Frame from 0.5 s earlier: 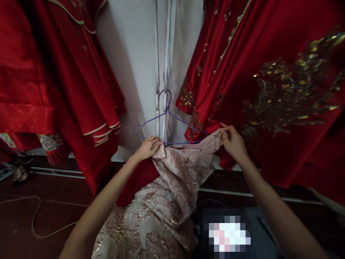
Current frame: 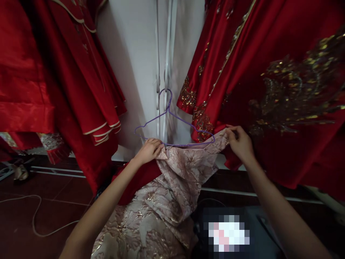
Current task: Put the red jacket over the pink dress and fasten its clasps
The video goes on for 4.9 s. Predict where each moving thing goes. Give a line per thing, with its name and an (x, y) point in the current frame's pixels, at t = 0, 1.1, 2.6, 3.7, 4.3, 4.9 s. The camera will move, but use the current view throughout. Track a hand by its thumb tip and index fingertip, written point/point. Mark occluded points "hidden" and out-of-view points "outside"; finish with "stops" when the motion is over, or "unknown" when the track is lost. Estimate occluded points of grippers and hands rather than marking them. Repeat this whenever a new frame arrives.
red jacket with clasps: (140, 178) (140, 178) (131, 177) (133, 166) (139, 162) (154, 138)
left hand: (163, 147)/(163, 150) (137, 141)/(138, 144) (130, 155)/(128, 157) (142, 122)/(144, 126) (147, 125)/(146, 129) (144, 127)/(145, 131)
right hand: (228, 131)/(226, 131) (205, 122)/(204, 122) (200, 124)/(200, 126) (167, 141)/(164, 143) unknown

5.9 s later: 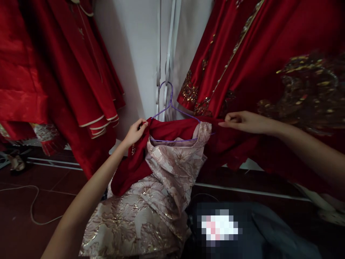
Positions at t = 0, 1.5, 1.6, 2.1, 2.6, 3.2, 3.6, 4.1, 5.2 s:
red jacket with clasps: (162, 133) (170, 142) (170, 141) (169, 143) (169, 144) (169, 144) (168, 144) (168, 145) (169, 148)
left hand: (147, 124)/(146, 127) (166, 149)/(167, 141) (164, 148)/(164, 142) (165, 147)/(166, 144) (168, 148)/(170, 144) (170, 154)/(175, 144) (170, 162)/(174, 161) (179, 160)/(177, 162) (172, 148)/(173, 142)
right hand: (220, 125)/(228, 126) (175, 144)/(173, 139) (175, 146)/(174, 140) (172, 145)/(171, 142) (172, 145)/(170, 139) (170, 157)/(177, 136) (188, 165)/(186, 164) (185, 169)/(182, 164) (213, 159)/(207, 158)

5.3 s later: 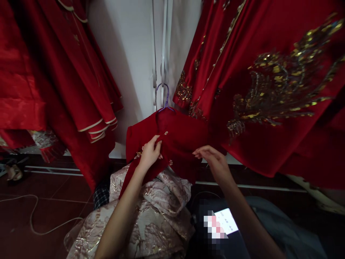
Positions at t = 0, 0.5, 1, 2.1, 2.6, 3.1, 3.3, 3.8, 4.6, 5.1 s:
left hand: (163, 143)/(164, 140) (158, 142)/(158, 142) (158, 159)/(157, 160) (146, 156)/(144, 151) (146, 152)/(144, 149) (145, 153)/(144, 150) (145, 166)/(143, 157) (148, 169)/(146, 164) (153, 168)/(151, 165) (151, 170)/(150, 166)
right hand: (201, 153)/(197, 153) (187, 176)/(185, 167) (162, 161)/(164, 154) (154, 154)/(155, 148) (149, 150)/(148, 145) (150, 148)/(148, 146) (161, 154)/(157, 153) (163, 173)/(165, 169) (156, 164)/(156, 162) (155, 167)/(152, 165)

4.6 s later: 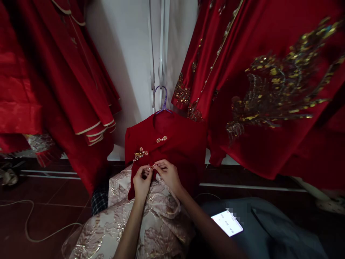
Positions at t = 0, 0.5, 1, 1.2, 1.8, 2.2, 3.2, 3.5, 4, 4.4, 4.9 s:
left hand: (152, 171)/(150, 168) (150, 173)/(149, 168) (151, 172)/(149, 169) (144, 171)/(144, 169) (149, 173)/(148, 170) (152, 173)/(151, 170) (143, 156)/(145, 156) (146, 152)/(146, 152) (144, 153)/(145, 152) (144, 153)/(145, 152) (153, 143)/(156, 143)
right hand: (155, 167)/(155, 165) (154, 170)/(151, 168) (154, 168)/(151, 167) (157, 170)/(154, 167) (158, 171)/(157, 165) (157, 171)/(155, 166) (161, 176)/(157, 171) stops

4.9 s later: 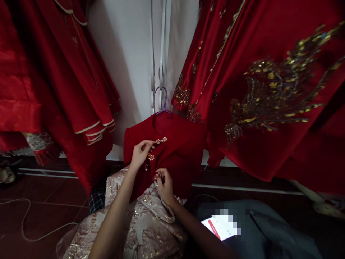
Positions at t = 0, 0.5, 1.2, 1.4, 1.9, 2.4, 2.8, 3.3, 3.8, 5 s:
pink brocade dress: (150, 218) (150, 218) (150, 218) (150, 218) (150, 218) (150, 218) (157, 198) (158, 196) (159, 198) (156, 199)
red jacket with clasps: (164, 154) (164, 154) (165, 155) (166, 153) (162, 137) (141, 150) (131, 173) stops
left hand: (152, 144)/(155, 144) (164, 143)/(164, 141) (164, 140)/(163, 140) (152, 136)/(152, 128) (127, 134)/(124, 122) (127, 140)/(129, 139) (132, 147)/(133, 142) (135, 130)/(134, 136) (150, 144)/(152, 143) (160, 150)/(162, 150)
right hand: (159, 179)/(157, 174) (159, 179)/(157, 174) (160, 174)/(158, 172) (156, 149)/(157, 141) (176, 130)/(185, 126) (189, 136)/(200, 138) (194, 128)/(192, 130) unknown

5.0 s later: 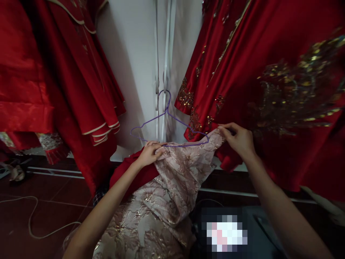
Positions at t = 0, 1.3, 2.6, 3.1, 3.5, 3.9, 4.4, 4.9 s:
red jacket with clasps: (134, 176) (134, 176) (132, 176) (147, 163) (143, 161) (143, 159) (147, 151) (149, 142)
right hand: (220, 128)/(219, 127) (203, 121)/(205, 125) (200, 125)/(202, 129) (198, 132)/(202, 137) unknown

